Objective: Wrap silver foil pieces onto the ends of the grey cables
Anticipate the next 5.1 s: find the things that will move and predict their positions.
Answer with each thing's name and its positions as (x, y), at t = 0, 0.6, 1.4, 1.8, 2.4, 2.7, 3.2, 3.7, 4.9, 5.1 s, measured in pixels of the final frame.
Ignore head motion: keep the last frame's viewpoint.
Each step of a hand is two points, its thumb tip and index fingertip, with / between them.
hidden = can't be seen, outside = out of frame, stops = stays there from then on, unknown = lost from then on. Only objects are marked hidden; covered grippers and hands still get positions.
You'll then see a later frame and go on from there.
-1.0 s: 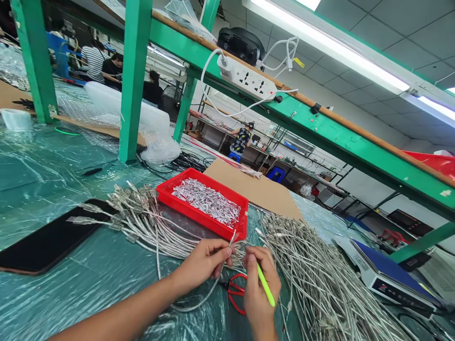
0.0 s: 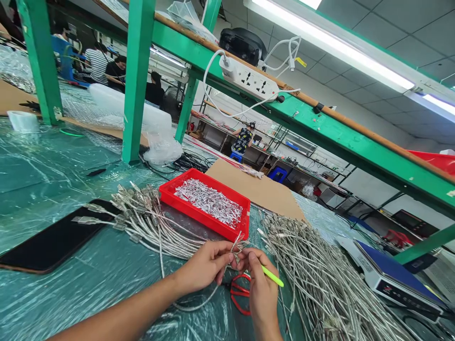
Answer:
neon green pen-shaped tool: (269, 273) (270, 271) (270, 270) (271, 270) (270, 267) (257, 267) (257, 265) (250, 271) (253, 269) (254, 269)
left hand: (241, 255)/(243, 260) (240, 258)/(241, 269) (240, 258)/(241, 270) (239, 258)/(241, 269) (237, 255)/(240, 264) (237, 260)/(244, 267) (234, 255)/(239, 262) (233, 258)/(238, 266) (233, 261)/(240, 267) (233, 262)/(239, 269)
right hand: (250, 252)/(242, 254) (252, 252)/(243, 257) (253, 253)/(245, 257) (253, 253)/(246, 256) (257, 246)/(246, 254) (237, 254)/(236, 258) (236, 253)/(239, 248) (234, 256)/(234, 261) (234, 255)/(234, 258) (234, 259)/(234, 263)

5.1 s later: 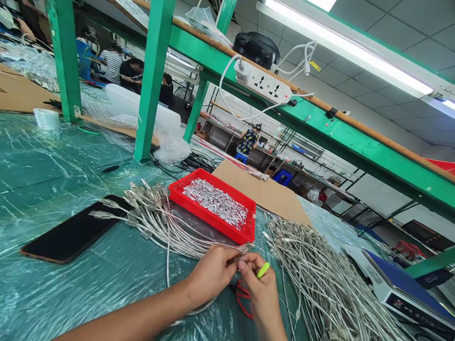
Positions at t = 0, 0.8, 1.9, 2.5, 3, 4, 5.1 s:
neon green pen-shaped tool: (262, 272) (259, 273) (287, 276) (283, 281) stops
left hand: (241, 263)/(246, 271) (241, 262)/(245, 271) (246, 257)/(250, 262) (250, 258)/(246, 270) (249, 261)/(249, 273) (251, 262)/(243, 277) (251, 261)/(247, 275)
right hand: (243, 260)/(241, 264) (243, 256)/(242, 260) (284, 253)/(263, 254) (265, 254)/(251, 261) (263, 253)/(250, 262) (262, 255)/(249, 267) (265, 254)/(253, 265)

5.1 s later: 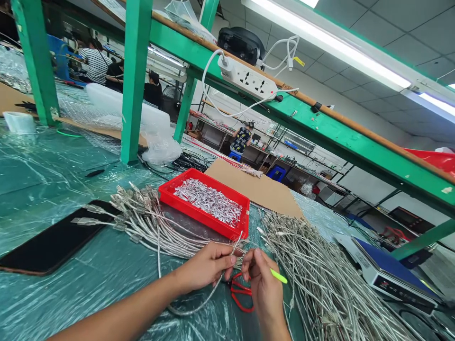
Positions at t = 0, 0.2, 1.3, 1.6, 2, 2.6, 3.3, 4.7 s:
neon green pen-shaped tool: (274, 274) (274, 274) (270, 278) (280, 271) (261, 265) stops
left hand: (243, 257)/(240, 271) (243, 257)/(238, 272) (242, 256)/(239, 271) (239, 254)/(240, 265) (240, 258)/(247, 265) (239, 258)/(243, 270) (238, 260)/(240, 273) (235, 258)/(242, 268)
right hand: (257, 249)/(245, 261) (256, 250)/(244, 261) (253, 252)/(240, 264) (267, 248)/(252, 250) (240, 252)/(239, 262) (238, 254)/(238, 261) stops

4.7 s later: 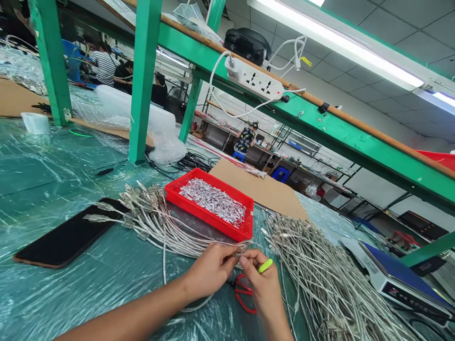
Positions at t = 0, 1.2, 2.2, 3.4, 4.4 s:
grey cable with frayed end: (186, 311) (186, 311) (192, 306) (194, 303) (197, 303)
neon green pen-shaped tool: (263, 267) (270, 276) (247, 264) (263, 256) (264, 254)
left hand: (240, 258)/(247, 268) (240, 242)/(235, 249) (231, 235)/(231, 237) (249, 259)/(244, 264) (245, 252)/(246, 265)
right hand: (242, 256)/(241, 261) (248, 268)/(245, 272) (232, 261)/(235, 278) (250, 251)/(246, 263) (252, 250)/(250, 259)

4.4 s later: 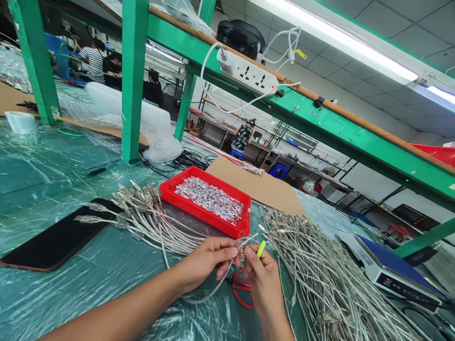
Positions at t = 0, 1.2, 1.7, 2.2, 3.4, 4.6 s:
neon green pen-shaped tool: (260, 251) (277, 266) (272, 285) (266, 282) stops
left hand: (240, 249)/(242, 262) (238, 242)/(240, 250) (237, 239)/(238, 252) (238, 240)/(238, 253) (237, 241)/(238, 255) (239, 244)/(240, 257)
right hand: (248, 247)/(246, 256) (267, 247)/(253, 244) (255, 256)/(246, 250) (249, 256)/(242, 249) stops

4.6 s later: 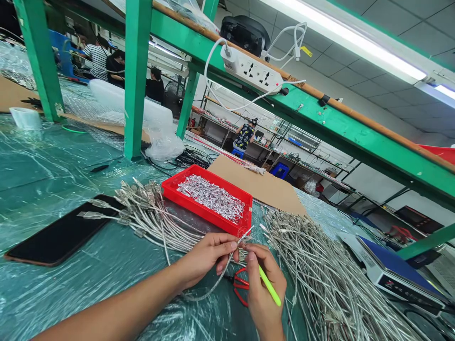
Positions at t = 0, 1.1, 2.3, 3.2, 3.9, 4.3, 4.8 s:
grey cable with frayed end: (191, 299) (191, 297) (189, 292) (192, 290) (197, 294) (198, 295) (194, 293)
neon green pen-shaped tool: (268, 283) (267, 284) (276, 266) (275, 268) (264, 262) (268, 266) (268, 272)
left hand: (240, 243)/(242, 256) (242, 242)/(242, 251) (240, 247)/(236, 246) (238, 238)/(231, 239) (245, 255)/(239, 254) (245, 257)/(240, 254) (239, 259)/(241, 259)
right hand: (252, 255)/(246, 251) (250, 256)/(244, 252) (271, 245)/(261, 252) (251, 256)/(251, 256) (244, 248)/(243, 252) (250, 259)/(248, 261) (249, 272)/(249, 273)

